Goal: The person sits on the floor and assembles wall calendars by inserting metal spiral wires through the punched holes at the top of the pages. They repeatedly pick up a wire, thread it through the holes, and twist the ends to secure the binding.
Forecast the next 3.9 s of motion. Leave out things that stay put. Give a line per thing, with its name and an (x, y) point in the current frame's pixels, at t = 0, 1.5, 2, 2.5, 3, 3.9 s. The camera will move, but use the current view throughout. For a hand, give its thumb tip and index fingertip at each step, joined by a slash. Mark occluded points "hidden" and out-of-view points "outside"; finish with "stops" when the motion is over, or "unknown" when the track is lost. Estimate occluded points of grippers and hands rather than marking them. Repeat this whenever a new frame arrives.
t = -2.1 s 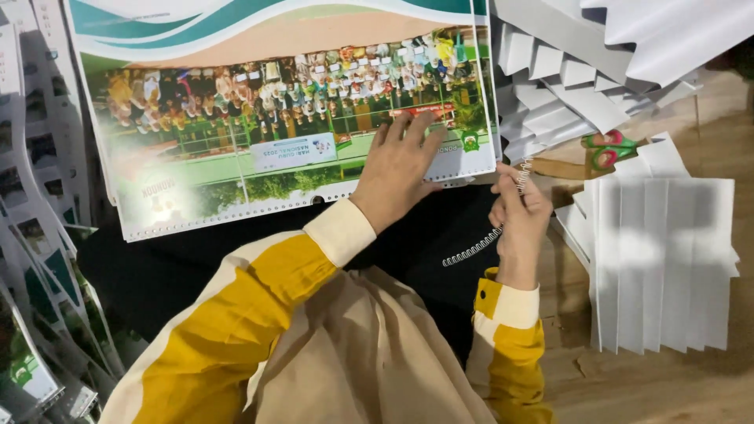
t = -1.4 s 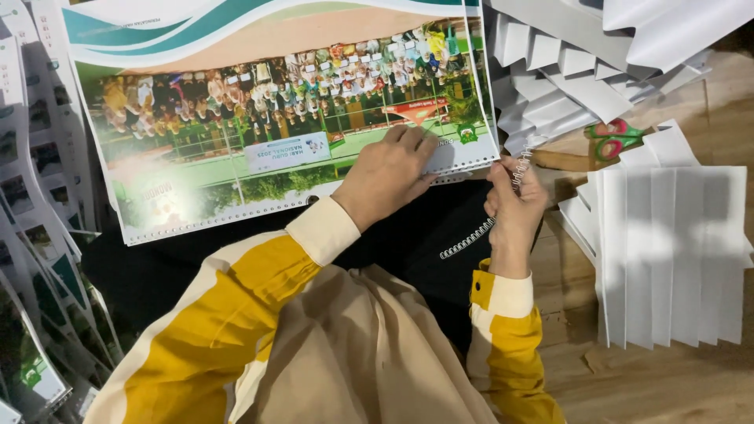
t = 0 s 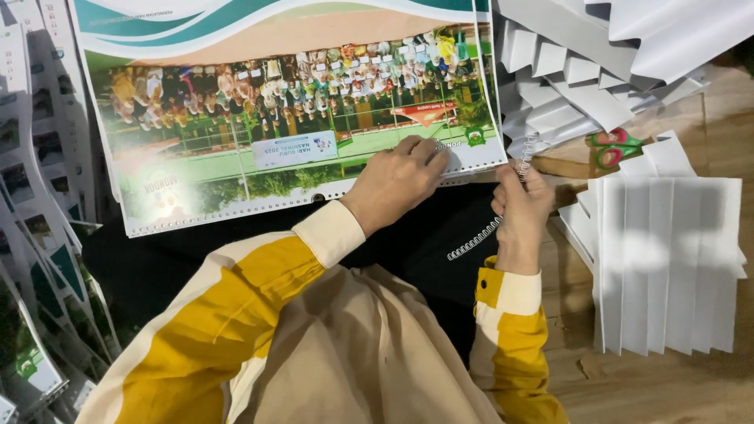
white spiral binding wire: (498, 223) (487, 234) (503, 221) (487, 222) stops
left hand: (440, 175)/(444, 152) (403, 242)/(404, 238) (433, 185)/(441, 146) (434, 183)/(436, 147) (435, 173)/(442, 146) (436, 170)/(458, 146)
right hand: (500, 165)/(499, 165) (510, 184)/(509, 173) (513, 164)/(509, 156) (507, 163)/(503, 158) (502, 162)/(499, 164) (501, 160)/(502, 162)

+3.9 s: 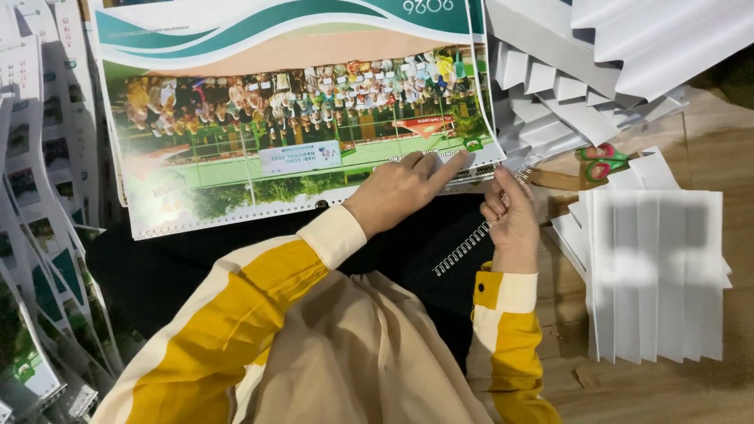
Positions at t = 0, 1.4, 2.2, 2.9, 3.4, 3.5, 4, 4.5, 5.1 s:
white spiral binding wire: (488, 225) (485, 224) (489, 235) (413, 210) (414, 198) (412, 198) (415, 197) stops
left hand: (437, 178)/(458, 156) (361, 209)/(360, 210) (364, 248)/(371, 242) (367, 215)/(370, 211) (368, 200)/(372, 206) (366, 199)/(370, 206) (369, 201)/(373, 208) (366, 195)/(369, 206) (363, 196)/(365, 202)
right hand: (497, 170)/(498, 172) (495, 177)/(499, 168) (556, 197)/(532, 189) (475, 198)/(458, 194) (476, 187)/(462, 191) (474, 184)/(462, 193) (481, 182)/(469, 196) (475, 177)/(464, 188) (469, 177)/(462, 189)

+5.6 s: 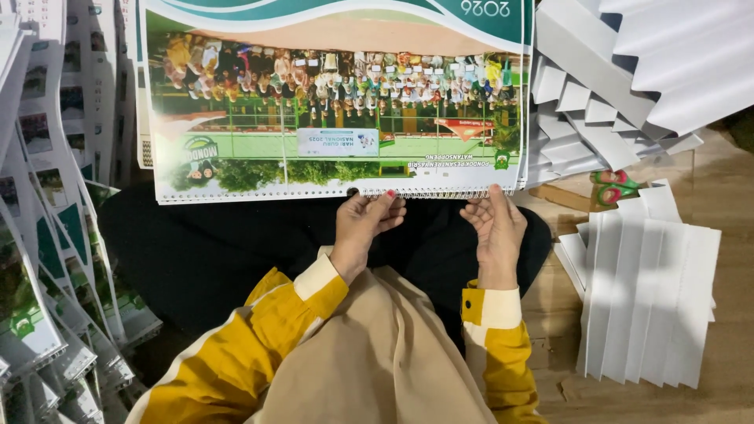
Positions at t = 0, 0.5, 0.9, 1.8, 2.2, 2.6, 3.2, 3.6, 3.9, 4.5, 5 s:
left hand: (392, 193)/(391, 199) (394, 194)/(392, 198) (392, 195)/(382, 202) (405, 192)/(395, 193) (408, 192)/(400, 195) (418, 190)/(415, 199) (411, 192)/(405, 193) (415, 192)/(411, 192) (411, 184)/(415, 198) (413, 185)/(414, 199) (411, 187)/(394, 200)
right hand: (494, 187)/(488, 200) (495, 190)/(487, 195) (487, 188)/(487, 191) (468, 185)/(467, 203) (477, 185)/(476, 199) (483, 186)/(477, 202) (484, 188)/(481, 186) (484, 188)/(478, 188) (483, 191)/(482, 201) (487, 185)/(485, 200) (491, 186)/(491, 201)

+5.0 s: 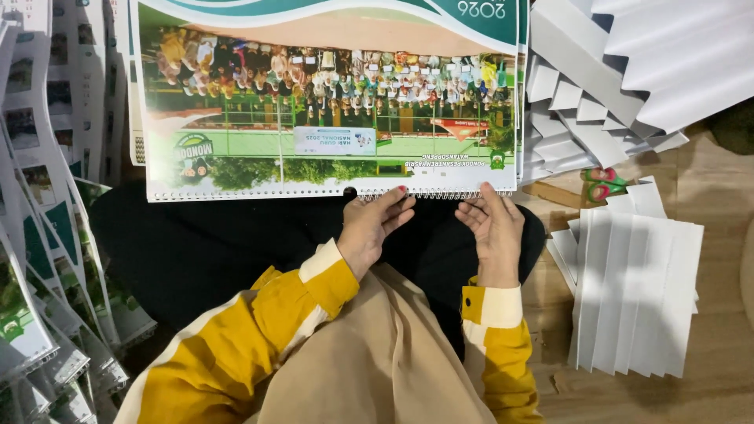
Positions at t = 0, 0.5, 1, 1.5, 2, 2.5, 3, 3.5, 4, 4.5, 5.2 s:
white spiral binding wire: (435, 196) (434, 194) (435, 193) (440, 208) (497, 251) (502, 249) (501, 256) (506, 249) (496, 238) (503, 231) (502, 233)
left hand: (407, 185)/(389, 197) (408, 189)/(394, 192) (410, 189)/(394, 192) (421, 201)/(416, 205) (432, 208)/(439, 164) (426, 188)/(434, 160) (424, 193)/(430, 162) (423, 194)/(429, 164) (422, 174)/(439, 149) (425, 188)/(435, 162) (423, 191)/(429, 176)
right hand: (485, 183)/(485, 197) (482, 186)/(479, 192) (469, 188)/(469, 194) (478, 196)/(469, 196) (519, 205)/(523, 190) (532, 207)/(524, 192) (522, 207)/(527, 189) (529, 204)/(531, 187) (507, 190)/(510, 187) (520, 187)/(519, 190) (511, 188)/(512, 189)

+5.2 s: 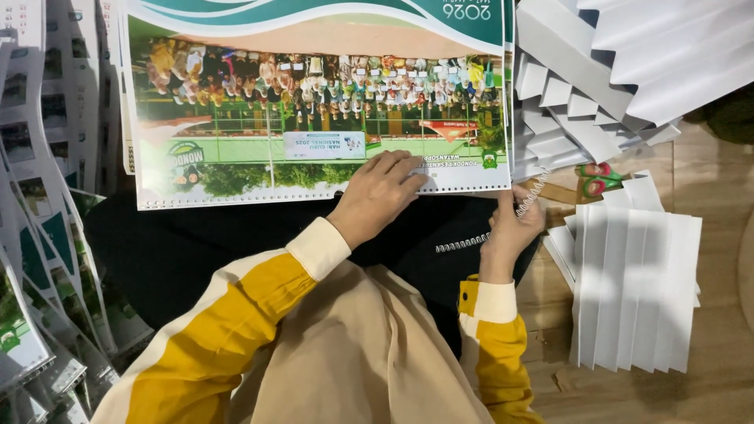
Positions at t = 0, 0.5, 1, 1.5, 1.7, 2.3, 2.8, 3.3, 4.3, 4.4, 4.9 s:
white spiral binding wire: (497, 232) (499, 233) (494, 231) (496, 228) (505, 232) (449, 222) (431, 222) (426, 200) stops
2026 wall calendar with group photo: (319, 98) (319, 98) (318, 99) (319, 95) (318, 81) (321, 91) (321, 91) (321, 97) stops
left hand: (416, 192)/(421, 177) (413, 194)/(418, 179) (414, 193)/(416, 177) (412, 194)/(414, 176) (426, 214)/(429, 193) (411, 230)/(412, 218) (388, 213)/(390, 206) (382, 198)/(381, 202) (383, 191)/(379, 200) (382, 192)/(377, 199) (381, 195)/(377, 193)
right hand: (504, 186)/(505, 187) (511, 188)/(509, 179) (505, 184)/(507, 175) (504, 184)/(508, 175) (550, 196)/(535, 187) (502, 216)/(487, 201) (485, 209)/(467, 196) (479, 199)/(470, 194) (473, 189)/(468, 199) (472, 189)/(467, 198) (470, 189)/(466, 192)

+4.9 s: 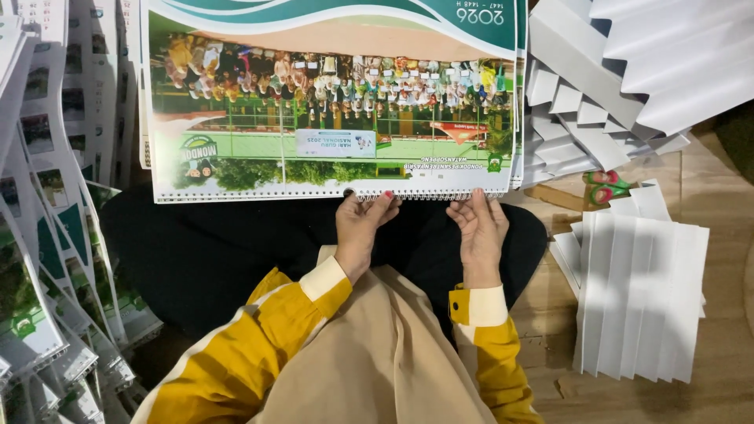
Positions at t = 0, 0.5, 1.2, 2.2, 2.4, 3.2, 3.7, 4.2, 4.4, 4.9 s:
right hand: (477, 192)/(473, 195) (464, 189)/(466, 184) (462, 193)/(464, 193) (447, 195)/(449, 194) (440, 195)/(443, 199) (459, 190)/(462, 203) (466, 193)/(465, 210) (478, 188)/(483, 199) (461, 188)/(467, 198) (492, 188)/(487, 195)

